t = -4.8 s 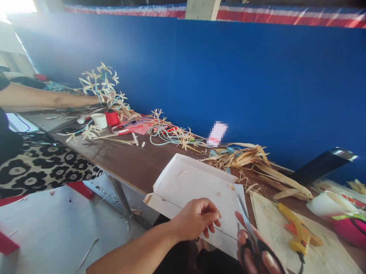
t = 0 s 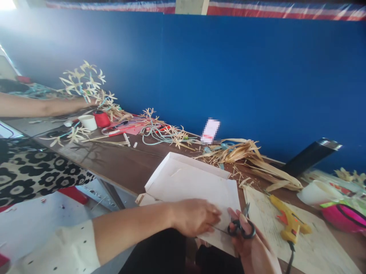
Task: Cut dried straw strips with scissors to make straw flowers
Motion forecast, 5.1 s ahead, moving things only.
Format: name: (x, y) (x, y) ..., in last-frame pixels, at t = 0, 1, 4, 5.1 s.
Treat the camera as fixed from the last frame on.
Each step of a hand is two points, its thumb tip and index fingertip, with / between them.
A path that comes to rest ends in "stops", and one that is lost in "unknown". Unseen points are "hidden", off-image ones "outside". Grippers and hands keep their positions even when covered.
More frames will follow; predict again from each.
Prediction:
black-handled scissors: (242, 223) (242, 223) (224, 161) (225, 161)
left hand: (215, 232)/(223, 227) (223, 228)/(228, 210) unknown
right hand: (240, 218)/(237, 211) (241, 219)/(238, 211) (222, 154)/(228, 154) (227, 156)/(229, 156)

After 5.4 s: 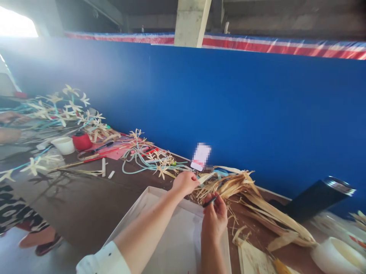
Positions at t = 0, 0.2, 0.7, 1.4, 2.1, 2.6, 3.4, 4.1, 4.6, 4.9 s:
black-handled scissors: (210, 201) (208, 202) (205, 199) (209, 197) (199, 198) (194, 200) (193, 202) (185, 205) (190, 203) (193, 203)
dried straw strip: (206, 178) (205, 176) (207, 177) (199, 191) (195, 188) (192, 183) (174, 163) (172, 169) (177, 172) (179, 173)
left hand: (199, 184)/(196, 184) (201, 183)/(198, 183) (196, 193)/(195, 195) (196, 194)/(194, 198) (191, 194)/(195, 190) (190, 190)/(191, 190) (184, 173)/(183, 175) (181, 170)/(179, 173) (186, 174)/(185, 175) (188, 177)/(187, 177)
right hand: (210, 197)/(215, 194) (209, 196)/(211, 192) (205, 196)/(204, 189) (209, 195)/(207, 188) (198, 197)/(197, 190) (191, 201)/(194, 190) (191, 199)/(192, 191) (183, 202)/(183, 194) (187, 201)/(187, 193) (190, 201)/(190, 192)

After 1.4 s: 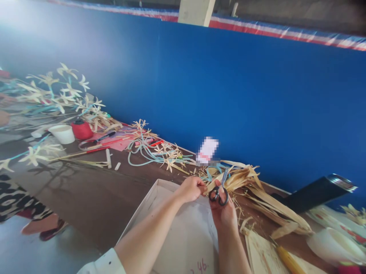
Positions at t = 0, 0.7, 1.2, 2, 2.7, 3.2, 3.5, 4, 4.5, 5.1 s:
black-handled scissors: (220, 191) (211, 192) (207, 194) (205, 195) (198, 199) (202, 197) (205, 197) (207, 196) (214, 194) (204, 194)
dried straw strip: (210, 185) (207, 183) (204, 177) (184, 156) (182, 163) (187, 166) (189, 167) (190, 167) (198, 164) (201, 166)
left hand: (207, 188)/(205, 192) (203, 187)/(206, 184) (202, 184)/(203, 184) (195, 167)/(193, 169) (192, 164)/(190, 167) (197, 168)/(196, 169) (199, 171)/(198, 171) (199, 170)/(197, 172) (206, 176)/(207, 180) (206, 179)/(206, 184)
right hand: (221, 189)/(217, 182) (211, 191)/(208, 183) (205, 195)/(205, 184) (204, 193)/(202, 185) (197, 196)/(194, 188) (200, 195)/(198, 187) (203, 194)/(201, 185) (203, 193)/(202, 184) (210, 193)/(215, 185) (202, 196)/(206, 192)

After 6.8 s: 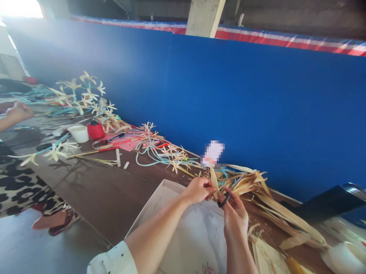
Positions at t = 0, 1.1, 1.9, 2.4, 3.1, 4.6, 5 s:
black-handled scissors: (225, 197) (224, 198) (223, 198) (224, 198) (222, 197) (207, 202) (207, 201)
dried straw strip: (213, 177) (210, 175) (211, 177) (207, 172) (211, 175) (193, 157) (193, 158)
left hand: (217, 189)/(214, 192) (215, 184)/(213, 186) (219, 186)/(217, 188) (213, 179)/(211, 185) (217, 183)/(211, 188) (201, 168)/(201, 174) (203, 168)/(202, 175)
right hand: (221, 193)/(225, 188) (219, 193)/(222, 188) (220, 194)/(219, 187) (219, 194)/(221, 187) (217, 194)/(220, 185) (203, 199)/(199, 191) (202, 198)/(200, 191)

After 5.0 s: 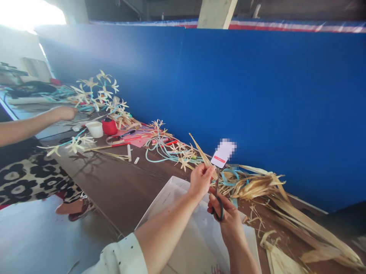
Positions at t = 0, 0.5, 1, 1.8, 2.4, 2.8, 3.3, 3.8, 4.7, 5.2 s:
black-handled scissors: (218, 201) (217, 202) (215, 202) (218, 202) (219, 201) (221, 200) (223, 200) (223, 201) (223, 200) (226, 201)
dried straw strip: (203, 156) (203, 156) (206, 155) (216, 160) (216, 161) (220, 164) (222, 167) (224, 167) (223, 171) (225, 171)
left hand: (214, 166)/(212, 173) (212, 165)/(210, 174) (212, 165)/(210, 170) (215, 172)/(218, 177) (216, 173)/(217, 179) (218, 176)/(218, 183) (221, 177)/(220, 180) (218, 175)/(217, 178) (220, 178)/(219, 181) (220, 178)/(218, 181)
right hand: (213, 197)/(210, 190) (211, 198)/(209, 190) (208, 199)/(207, 192) (212, 197)/(211, 191) (213, 197)/(212, 193) (215, 196)/(215, 192) (216, 195)/(216, 191) (216, 196)/(215, 191) (218, 196)/(217, 191) (220, 198)/(219, 194)

